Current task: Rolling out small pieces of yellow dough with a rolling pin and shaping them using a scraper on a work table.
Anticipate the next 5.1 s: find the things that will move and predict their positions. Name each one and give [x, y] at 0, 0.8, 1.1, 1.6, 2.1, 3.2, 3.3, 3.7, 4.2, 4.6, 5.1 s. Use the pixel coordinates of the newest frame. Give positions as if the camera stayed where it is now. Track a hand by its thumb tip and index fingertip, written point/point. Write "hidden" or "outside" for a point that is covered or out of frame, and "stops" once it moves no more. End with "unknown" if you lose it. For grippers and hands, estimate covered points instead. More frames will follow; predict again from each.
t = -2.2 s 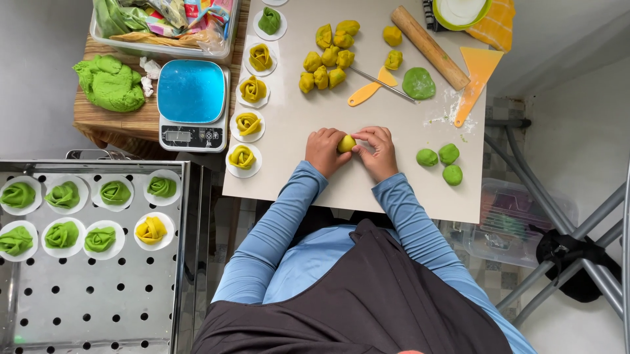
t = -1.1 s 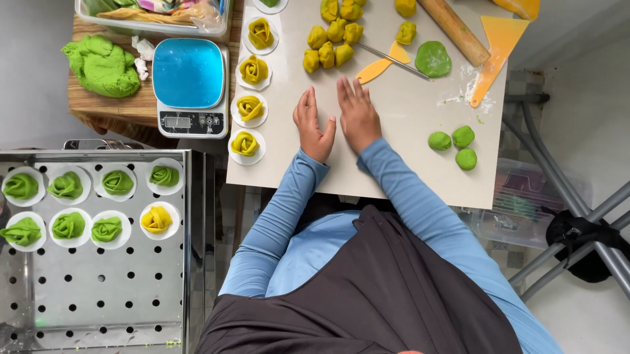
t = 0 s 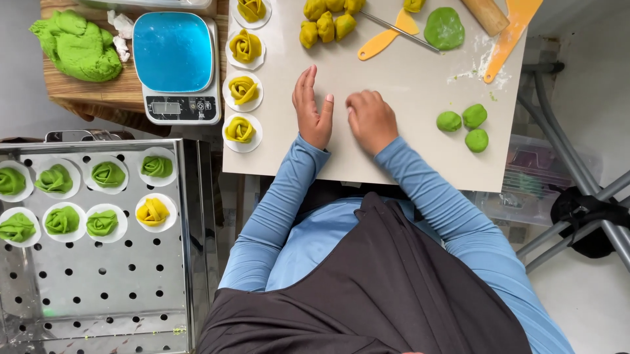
yellow dough piece: hidden [361, 87] [360, 89] [359, 96] [352, 104] stops
wooden rolling pin: [479, 5] [479, 5] [479, 5] [479, 5] [479, 5] [479, 5] [479, 5] [479, 5] outside outside [373, 99]
left hand: [329, 94]/[313, 67] [342, 93]/[333, 66] [349, 100]/[345, 75] [365, 110]/[358, 82] [356, 120]/[361, 88] [355, 109]/[352, 102] [352, 108]/[349, 104] [325, 110]/[337, 113] [326, 108]/[340, 105] [325, 99]/[330, 84] [333, 81]/[323, 45]
right hand: [349, 109]/[349, 106] [376, 64]/[372, 52] [374, 69]/[373, 56] [378, 97]/[383, 78] [361, 113]/[374, 79] [359, 115]/[366, 91] [360, 114]/[364, 94] [403, 107]/[397, 107] [476, 5]/outside [460, 35]/[475, 8] [392, 83]/[401, 91]

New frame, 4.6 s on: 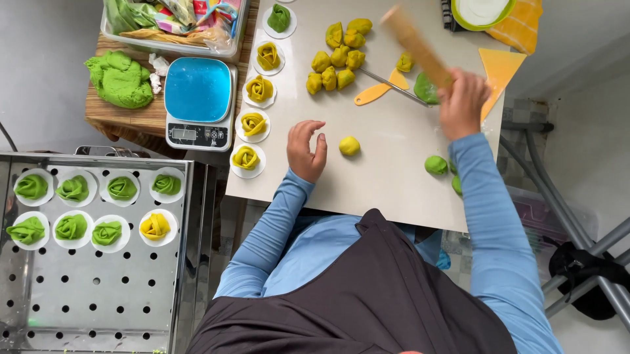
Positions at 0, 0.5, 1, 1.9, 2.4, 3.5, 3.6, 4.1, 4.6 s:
yellow dough piece: [349, 147] [349, 147] [349, 147] [349, 147] [349, 147] [349, 147] [349, 147] [351, 127] [349, 147]
wooden rolling pin: [424, 56] [363, 141] [361, 146] [360, 149] [360, 151] [358, 140] [357, 136] [356, 129] [358, 148]
left hand: [320, 134]/[325, 122] [330, 121]/[323, 92] [331, 125]/[328, 104] [351, 131]/[337, 93] [349, 131]/[327, 83] [354, 108]/[326, 68] [354, 99]/[326, 60] [351, 78]/[319, 41] [356, 137]/[332, 97]
right hand: [437, 91]/[450, 72] [381, 126]/[389, 134] [379, 127]/[386, 136] [374, 133]/[365, 106] [372, 132]/[373, 94] [375, 107]/[389, 65] [376, 98]/[392, 56] [370, 89]/[392, 46] [372, 128]/[389, 91]

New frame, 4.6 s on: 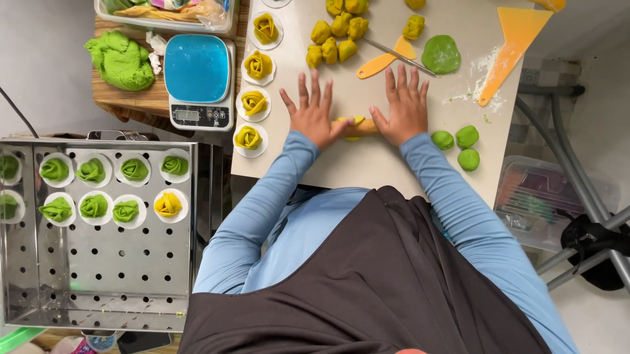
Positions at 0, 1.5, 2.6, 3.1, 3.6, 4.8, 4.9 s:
wooden rolling pin: [361, 127] [396, 126] [352, 110] [352, 117] [353, 128] [352, 106] [353, 103]
left hand: [354, 119]/[330, 79] [336, 128]/[334, 115] [338, 85]/[318, 43] [335, 94]/[314, 56] [334, 114]/[319, 77] [333, 66]/[306, 30] [333, 60]/[308, 23]
right hand: [372, 109]/[389, 69] [399, 151]/[416, 133] [354, 84]/[363, 45] [351, 103]/[362, 62] [351, 122]/[362, 79] [363, 61]/[383, 23] [364, 53]/[386, 17]

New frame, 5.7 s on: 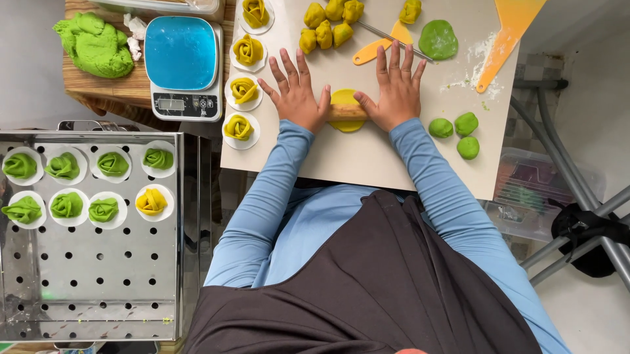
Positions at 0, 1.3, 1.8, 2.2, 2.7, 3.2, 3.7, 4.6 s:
wooden rolling pin: [350, 113] [352, 88] [352, 100] [352, 114] [353, 130] [352, 98] [352, 89] [350, 117]
left hand: [328, 87]/[299, 51] [330, 42]/[294, 8] [328, 65]/[296, 33] [332, 93]/[303, 60] [335, 131]/[314, 100] [335, 65]/[298, 30] [321, 37]/[274, 7] [334, 107]/[302, 73]
right hand: [353, 94]/[380, 48] [364, 44]/outside [357, 70]/[382, 26] [359, 94]/[381, 53] [358, 132]/[378, 94] [365, 64]/[390, 23] [368, 45]/[390, 5] [359, 111]/[372, 76]

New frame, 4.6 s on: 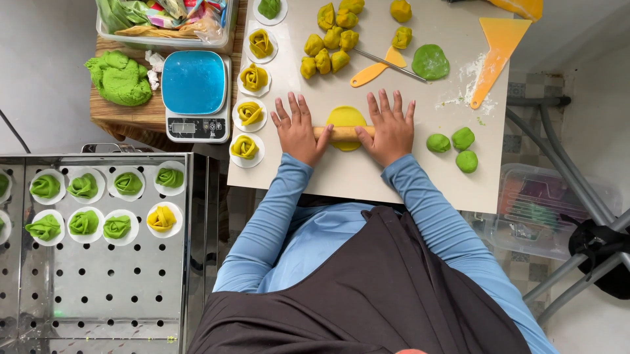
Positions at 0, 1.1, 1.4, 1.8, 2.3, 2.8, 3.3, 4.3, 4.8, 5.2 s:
wooden rolling pin: [348, 134] [425, 107] [416, 106] [418, 107] [408, 104] [385, 99] [347, 128] [338, 114] [341, 124] [346, 133]
left hand: [334, 125]/[302, 95] [341, 121]/[335, 104] [342, 115]/[337, 107] [350, 118]/[346, 118] [334, 138]/[321, 111] [341, 142]/[320, 112] [317, 84]/[304, 60] [324, 65]/[297, 39] [325, 89]/[299, 63] [325, 108]/[301, 80]
right hand: [357, 128]/[368, 95] [411, 138]/[414, 121] [405, 138]/[408, 123] [408, 138]/[409, 123] [401, 137]/[404, 124] [385, 132]/[397, 115] [358, 141]/[363, 122] [339, 97]/[353, 62] [336, 119]/[348, 84] [335, 137]/[346, 98]

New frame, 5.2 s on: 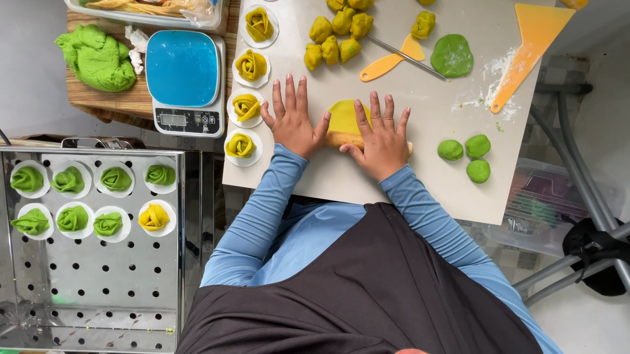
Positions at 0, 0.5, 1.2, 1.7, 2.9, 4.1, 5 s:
wooden rolling pin: [351, 142] [351, 146] [353, 107] [352, 106] [450, 116] [419, 113] [354, 143]
left hand: [330, 112]/[304, 79] [330, 136]/[311, 103] [337, 59]/[311, 21] [335, 57]/[301, 21] [350, 106]/[354, 85] [342, 143]/[326, 113] [324, 110]/[305, 74]
right hand: [339, 146]/[355, 102] [364, 149]/[376, 119] [372, 74]/[395, 31] [362, 76]/[390, 30] [425, 154]/[440, 134] [411, 153]/[422, 134] [359, 161]/[375, 123]

